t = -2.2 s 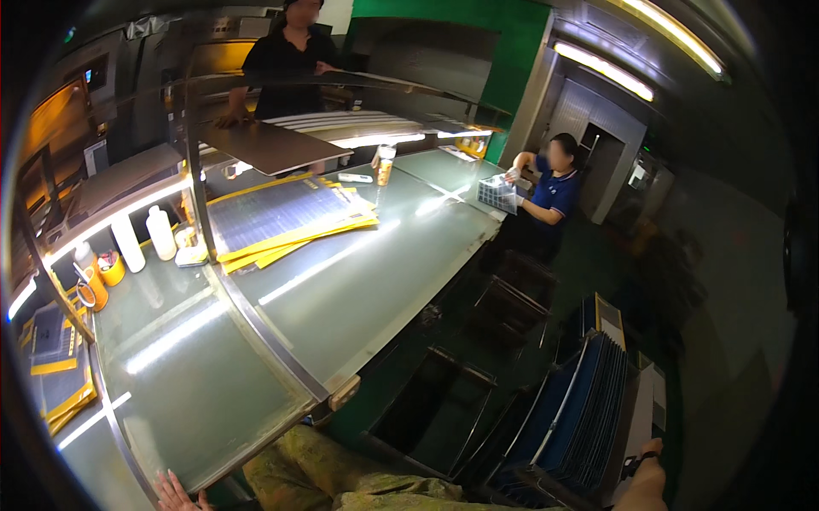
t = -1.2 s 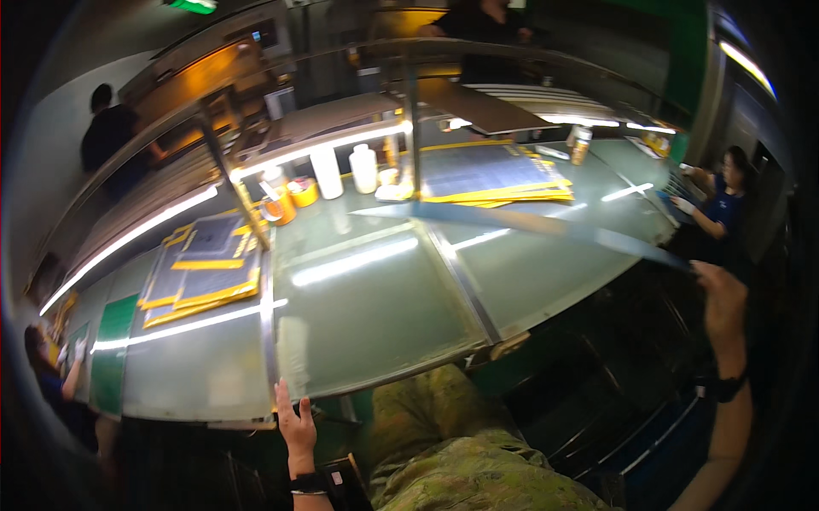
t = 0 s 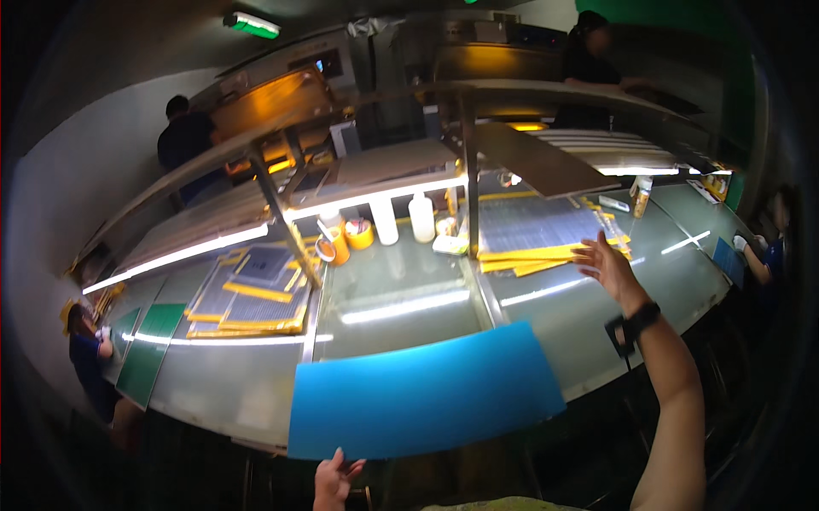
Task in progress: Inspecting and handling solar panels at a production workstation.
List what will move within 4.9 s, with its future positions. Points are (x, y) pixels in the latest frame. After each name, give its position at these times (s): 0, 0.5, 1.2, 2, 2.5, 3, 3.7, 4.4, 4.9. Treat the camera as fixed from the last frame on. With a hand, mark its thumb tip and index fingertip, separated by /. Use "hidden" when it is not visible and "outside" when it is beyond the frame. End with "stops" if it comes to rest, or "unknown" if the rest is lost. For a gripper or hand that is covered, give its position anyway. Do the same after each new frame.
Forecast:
long blue panel with brown back: (537, 160) (584, 198) (605, 334) (605, 320) stops
black patterned transparent film: hidden hidden (611, 330) (636, 305) (689, 228) (556, 375) (406, 392) stops
left hand: (336, 449)/(348, 451) (315, 443)/(329, 455) (565, 372)/(569, 344) (576, 361)/(570, 345) (595, 386)/(588, 344) (419, 347)/(459, 340) (276, 428)/(274, 428) (270, 436)/(268, 436) (268, 437)/(266, 437)
right hand: (602, 231)/(582, 242) (641, 258)/(635, 247) (623, 416)/(623, 399) (678, 342)/(677, 348) (758, 300)/(754, 296) (677, 414)/(677, 409) (544, 407)/(550, 409) stops

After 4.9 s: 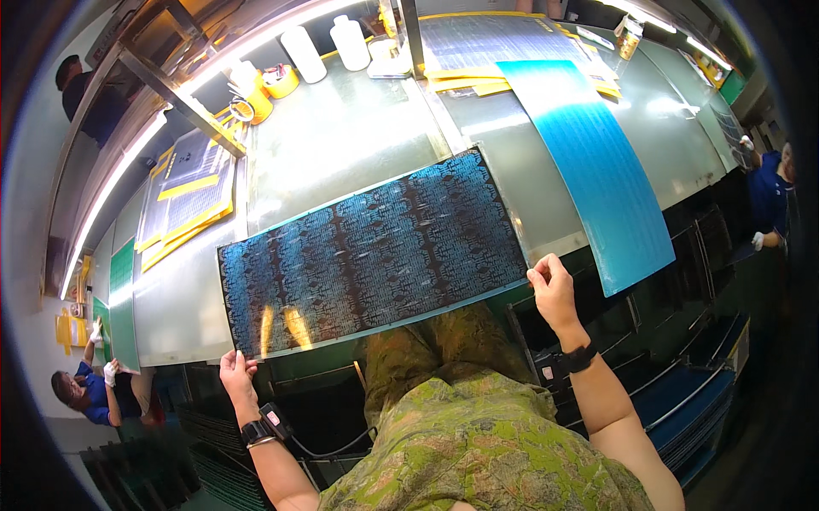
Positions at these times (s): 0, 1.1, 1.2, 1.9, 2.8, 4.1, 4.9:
long blue panel: (371, 259) (371, 259) (371, 259) (371, 259) (371, 259) (377, 303) outside
black patterned transparent film: (371, 257) (362, 258) (361, 260) (357, 261) (357, 261) (372, 309) outside
left hand: (237, 351)/(236, 350) (249, 345)/(236, 341) (248, 343)/(232, 336) (247, 354)/(245, 336) (254, 264)/(235, 250) (260, 388)/(272, 390) (318, 235)/(317, 178)
right hand: (531, 271)/(538, 274) (550, 260)/(555, 265) (551, 261)/(557, 266) (486, 179)/(474, 157) (503, 178)/(489, 155) (548, 289)/(543, 284) (711, 199)/(703, 167)

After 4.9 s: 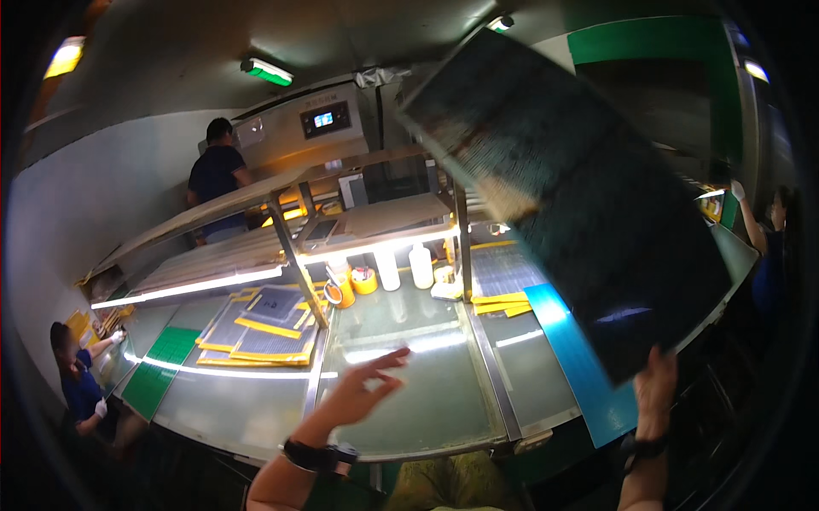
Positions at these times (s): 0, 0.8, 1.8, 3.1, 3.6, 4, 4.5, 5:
long blue panel: (576, 204) (534, 145) stops
left hand: (398, 386)/(405, 355) (393, 475)/(394, 442) (400, 449)/(405, 423) (401, 438)/(406, 419) stops
right hand: (661, 342)/(656, 324) (628, 205)/(627, 184) (595, 432)/(590, 431) unknown

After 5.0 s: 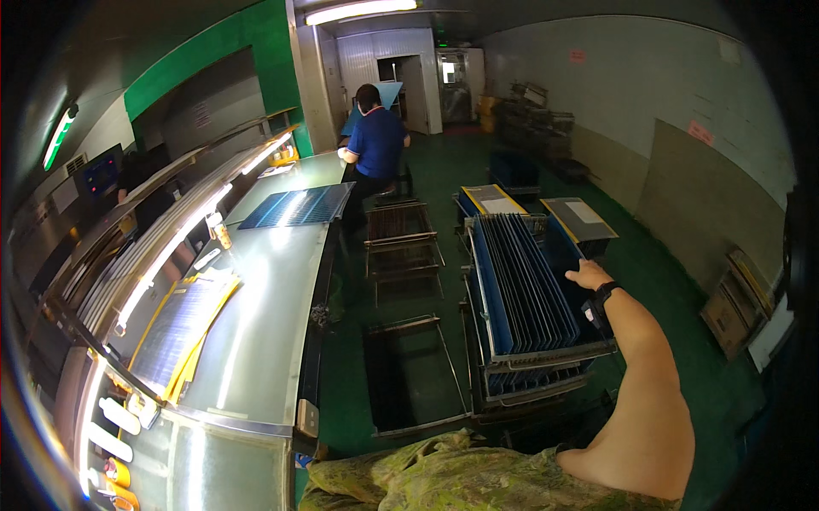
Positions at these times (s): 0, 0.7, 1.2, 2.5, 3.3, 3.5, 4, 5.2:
right hand: (569, 275)/(579, 263) (360, 455)/(352, 454) (315, 406)/(297, 390) (326, 400)/(299, 391) (452, 396)/(454, 397) (422, 395)/(423, 395) (435, 437)/(436, 436) (565, 450)/(561, 455)

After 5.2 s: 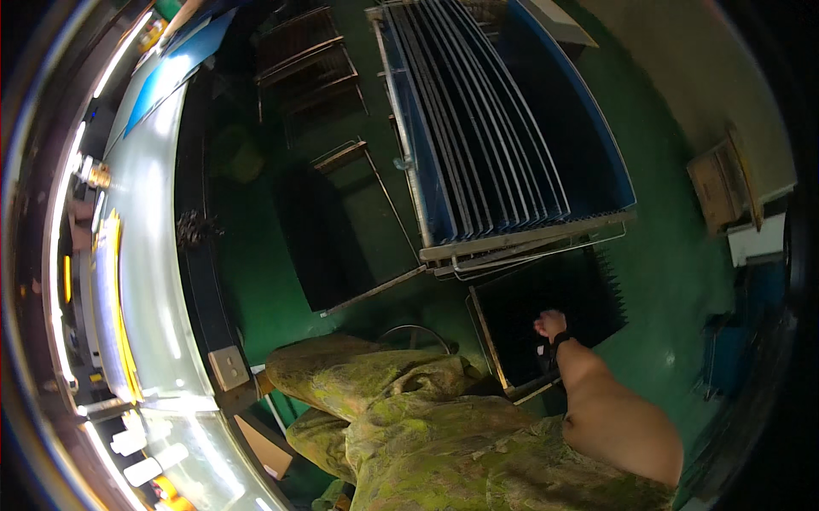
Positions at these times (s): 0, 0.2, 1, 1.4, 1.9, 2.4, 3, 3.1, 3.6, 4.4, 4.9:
wide blue panel: hidden hidden (542, 307) (588, 294) hidden (110, 274) (171, 382) (185, 390) (245, 431) (242, 441) (247, 462)
left hand: (278, 480)/(288, 464) (257, 469)/(270, 453) (255, 460)/(269, 443) (252, 446)/(265, 428) (261, 467)/(266, 448) outside/(311, 507) outside/(326, 498) outside/(330, 497) outside/(342, 500) outside outside
right hand: (543, 310)/(538, 316) (531, 286)/(526, 292) (540, 283)/(538, 291) (643, 260)/(638, 268) unknown

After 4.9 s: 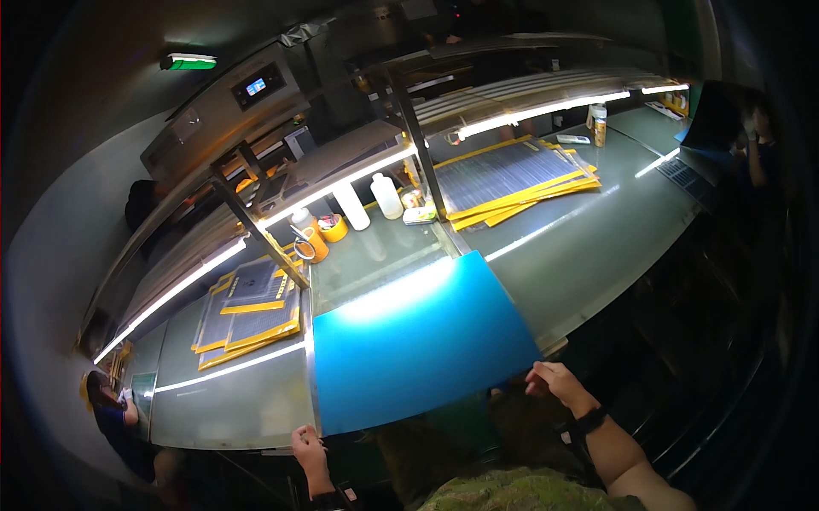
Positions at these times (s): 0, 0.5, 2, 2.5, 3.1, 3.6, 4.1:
left hand: (307, 425)/(312, 432) (420, 456)/(394, 445) (370, 379)/(349, 370) (371, 378)/(350, 368) unknown
right hand: (536, 363)/(532, 376) (539, 417)/(550, 378) (541, 413)/(550, 379) (538, 414)/(547, 381) (539, 414)/(548, 381) (589, 365)/(591, 354) (602, 257)/(595, 259)

